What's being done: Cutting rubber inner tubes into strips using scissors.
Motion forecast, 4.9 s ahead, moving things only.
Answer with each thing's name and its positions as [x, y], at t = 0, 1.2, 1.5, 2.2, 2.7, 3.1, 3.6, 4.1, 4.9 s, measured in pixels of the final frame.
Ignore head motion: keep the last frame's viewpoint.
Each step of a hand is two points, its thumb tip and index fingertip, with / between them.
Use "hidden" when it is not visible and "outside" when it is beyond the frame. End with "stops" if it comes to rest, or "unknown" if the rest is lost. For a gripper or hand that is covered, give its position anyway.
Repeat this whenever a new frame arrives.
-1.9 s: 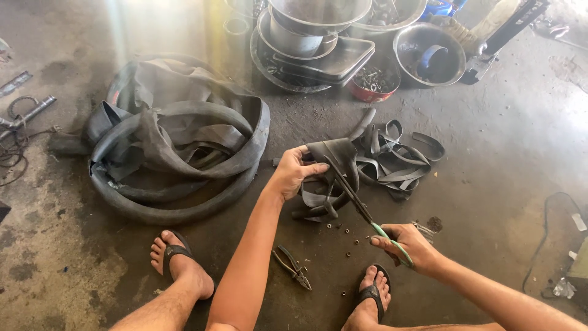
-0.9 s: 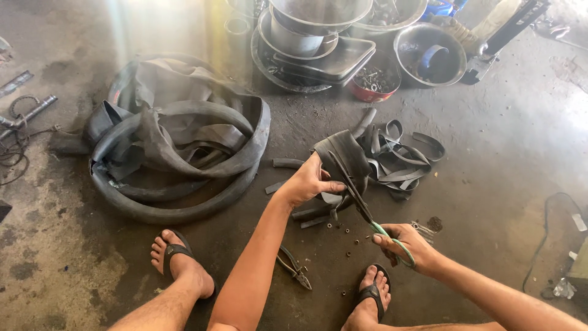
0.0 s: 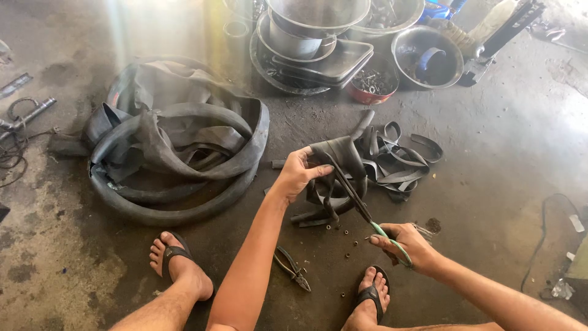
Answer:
left hand: [332, 170]/[331, 154] [345, 186]/[339, 156] [345, 184]/[339, 155] [346, 183]/[339, 152] [347, 189]/[340, 153] [345, 189]/[336, 153] [330, 167]/[328, 151] [343, 188]/[339, 150] [342, 182]/[327, 142]

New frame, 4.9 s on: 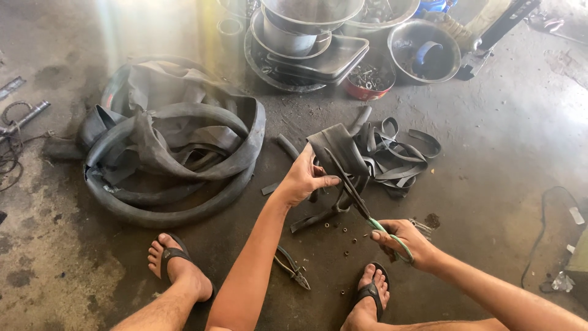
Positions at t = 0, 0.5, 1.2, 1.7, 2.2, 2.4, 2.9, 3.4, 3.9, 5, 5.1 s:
black rubber inner tube piece: [334, 150] [332, 147] [336, 155] [332, 151] [320, 148] [330, 154] [336, 154] [334, 150] [325, 148] [331, 152] [331, 154]
left hand: [339, 182]/[325, 141] [336, 176]/[327, 143] [341, 183]/[333, 154] [339, 182]/[332, 154] [324, 165]/[321, 148] [335, 179]/[328, 153] [343, 184]/[336, 152] [342, 183]/[335, 150] [328, 166]/[326, 151] [340, 183]/[333, 158] [336, 177]/[330, 157]

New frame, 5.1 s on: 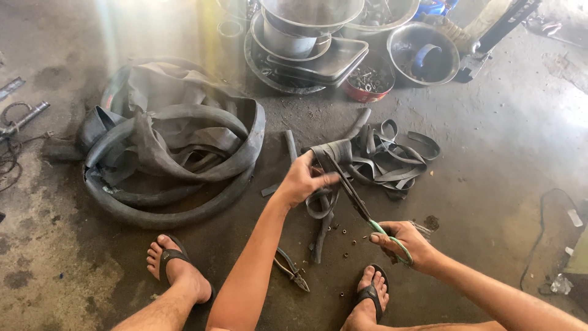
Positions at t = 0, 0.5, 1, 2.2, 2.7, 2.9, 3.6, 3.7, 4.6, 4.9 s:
left hand: [337, 176]/[330, 157] [341, 178]/[339, 156] [345, 184]/[338, 159] [344, 185]/[337, 164] [343, 190]/[337, 164] [343, 189]/[336, 165] [333, 177]/[331, 159] [339, 184]/[335, 162] [342, 189]/[337, 158] [331, 173]/[330, 157]

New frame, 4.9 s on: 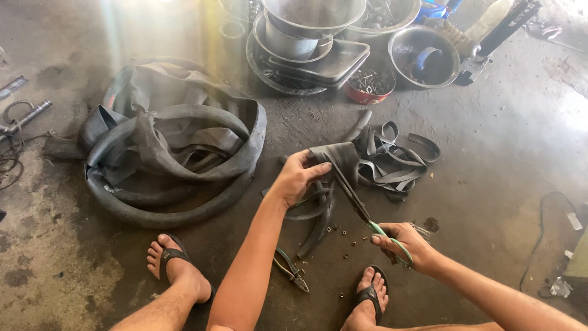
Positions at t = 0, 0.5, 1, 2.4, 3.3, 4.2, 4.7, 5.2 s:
left hand: [331, 172]/[330, 157] [342, 189]/[337, 160] [339, 190]/[333, 160] [339, 190]/[337, 160] [341, 190]/[334, 163] [329, 176]/[327, 161] [343, 194]/[337, 166] [341, 192]/[334, 166]

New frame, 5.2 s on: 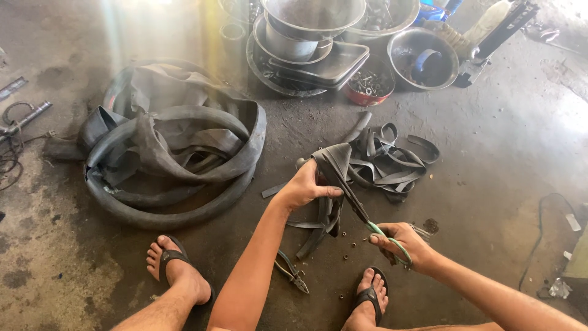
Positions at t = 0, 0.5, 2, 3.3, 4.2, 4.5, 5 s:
left hand: [340, 192]/[334, 166] [337, 188]/[334, 166] [339, 194]/[332, 162] [338, 189]/[331, 162] [342, 189]/[333, 150] [341, 187]/[330, 147] [336, 176]/[330, 149]

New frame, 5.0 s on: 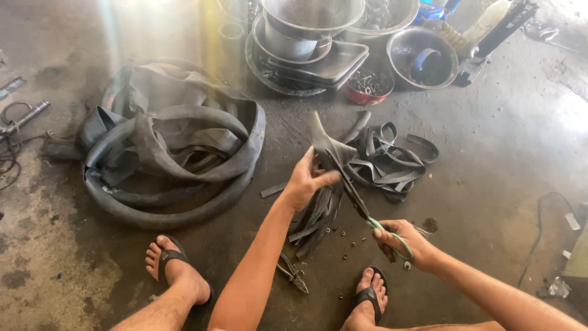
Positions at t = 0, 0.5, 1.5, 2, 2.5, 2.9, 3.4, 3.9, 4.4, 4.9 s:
left hand: [337, 175]/[330, 149] [335, 177]/[329, 142] [335, 176]/[329, 143] [328, 169]/[329, 153] [339, 177]/[334, 152] [337, 174]/[337, 156] [328, 165]/[318, 139] [327, 165]/[320, 149] [326, 164]/[320, 150] [320, 158]/[319, 154]
right hand: [373, 232]/[382, 244] [380, 230]/[379, 247] [373, 230]/[382, 244] [375, 233]/[382, 246] [375, 227]/[383, 244] [374, 228]/[383, 243] [381, 225]/[385, 249] [384, 224]/[386, 249] [375, 228]/[384, 247] [371, 231]/[381, 247]

